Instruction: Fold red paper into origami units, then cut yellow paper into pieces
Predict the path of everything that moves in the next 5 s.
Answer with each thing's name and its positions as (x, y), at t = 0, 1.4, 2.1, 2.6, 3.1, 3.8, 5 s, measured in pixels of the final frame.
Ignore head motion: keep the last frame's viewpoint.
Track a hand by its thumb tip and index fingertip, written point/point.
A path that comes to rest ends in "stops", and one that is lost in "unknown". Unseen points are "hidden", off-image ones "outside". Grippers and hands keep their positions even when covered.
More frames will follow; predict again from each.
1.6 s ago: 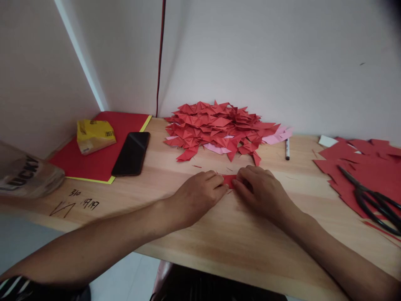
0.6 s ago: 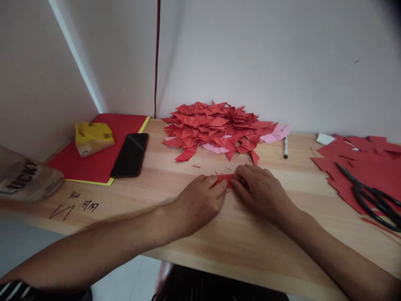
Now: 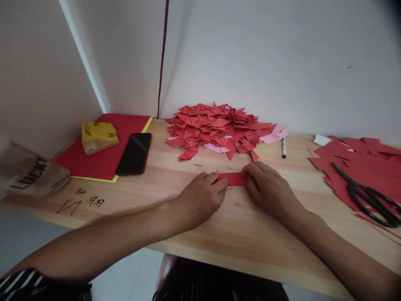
folded red paper strip: (232, 179) (228, 180) (230, 179) (231, 181) (231, 180) (227, 183) (241, 191)
left hand: (220, 194)/(224, 190) (211, 197)/(220, 189) (213, 202)/(221, 190) (212, 198)/(222, 191) (214, 200)/(223, 191) (215, 196)/(218, 189) (235, 203)/(231, 206)
right hand: (251, 179)/(244, 178) (232, 199)/(230, 189) (219, 209)/(221, 186) (236, 208)/(234, 188) (222, 206)/(224, 187) (235, 189)/(238, 186) (248, 203)/(246, 207)

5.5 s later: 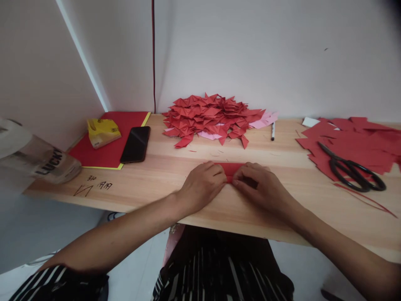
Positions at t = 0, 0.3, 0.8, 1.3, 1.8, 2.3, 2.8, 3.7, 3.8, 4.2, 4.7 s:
left hand: (226, 180)/(222, 185) (225, 181)/(223, 185) (225, 186)/(228, 185) (226, 188)/(228, 187) (227, 189)/(229, 188) (221, 191)/(226, 190) stops
right hand: (234, 179)/(236, 184) (235, 178)/(237, 184) (234, 180)/(237, 184) (234, 180)/(239, 184) (246, 189)/(233, 181) (243, 199)/(235, 187) (240, 201)/(233, 186) (235, 185)/(235, 181) (235, 185)/(234, 183) (236, 181)/(237, 187) (232, 177)/(236, 184)

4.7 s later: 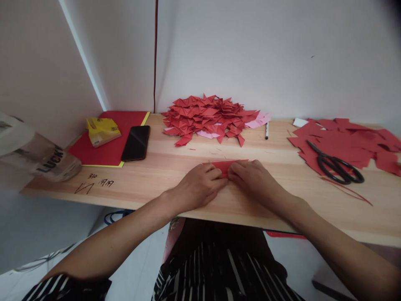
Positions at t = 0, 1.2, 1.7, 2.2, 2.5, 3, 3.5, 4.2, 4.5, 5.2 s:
left hand: (220, 186)/(226, 184) (221, 186)/(223, 186) (219, 187)/(224, 185) (220, 187)/(223, 187) (221, 183)/(225, 181) (227, 177)/(225, 173) (227, 173)/(227, 171) (219, 186)/(224, 182) (219, 185)/(225, 178) (217, 183)/(224, 175)
right hand: (230, 173)/(233, 179) (239, 178)/(234, 177) (239, 193)/(231, 180) (240, 194)/(232, 181) (241, 188)/(233, 183) (237, 178)/(236, 176) (234, 170)/(232, 175) (235, 171)/(239, 178) (234, 170)/(238, 176) (233, 169)/(236, 174)

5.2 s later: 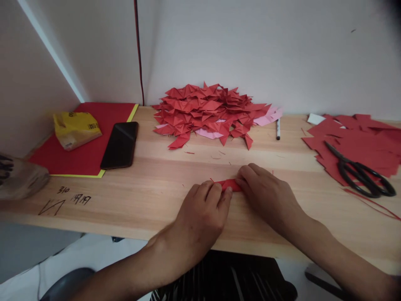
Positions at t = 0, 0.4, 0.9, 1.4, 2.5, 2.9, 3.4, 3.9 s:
folded red paper strip: (229, 184) (228, 185) (229, 184) (233, 183) (236, 184) (236, 186) (237, 186) (238, 183)
left hand: (221, 200)/(230, 188) (221, 201)/(229, 189) (220, 201)/(228, 189) (234, 212)/(236, 189) (226, 214)/(230, 189) stops
right hand: (240, 179)/(244, 185) (238, 179)/(243, 185) (238, 177)/(244, 183) (244, 177)/(246, 180) (229, 215)/(229, 185) (243, 215)/(241, 186) (245, 209)/(245, 182) (226, 213)/(227, 184)

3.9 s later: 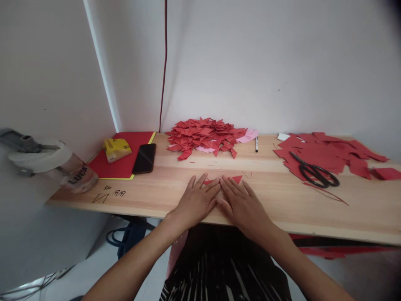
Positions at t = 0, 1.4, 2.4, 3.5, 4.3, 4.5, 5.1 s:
folded red paper strip: (226, 180) (226, 182) (230, 198) (223, 172) stops
left hand: (218, 200)/(222, 185) (224, 205)/(225, 184) (227, 196)/(228, 199) (221, 169)/(221, 171) (222, 169)/(219, 173) (221, 168)/(219, 173) (220, 166)/(216, 173)
right hand: (218, 200)/(219, 182) (223, 203)/(221, 184) (235, 196)/(233, 204) (225, 166)/(239, 171) (225, 167)/(230, 175) (225, 166)/(232, 177) (227, 164)/(231, 171)

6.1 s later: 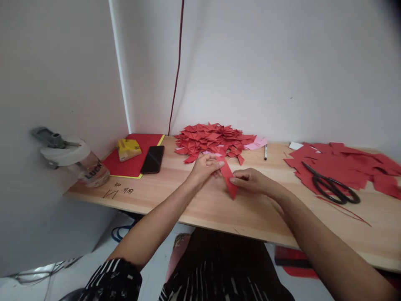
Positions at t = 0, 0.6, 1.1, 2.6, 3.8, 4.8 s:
folded red paper strip: (229, 178) (231, 168) (230, 173) (231, 171) (231, 173) (230, 175)
left hand: (226, 164)/(220, 160) (222, 166)/(223, 170) (223, 172)/(226, 173) (224, 171)/(226, 175) (224, 174)/(227, 176) (224, 175)/(227, 172)
right hand: (230, 178)/(238, 187) (239, 160)/(234, 161) (236, 173)/(235, 175) (235, 174)/(234, 169) (233, 172)/(231, 175) (233, 172)/(234, 180)

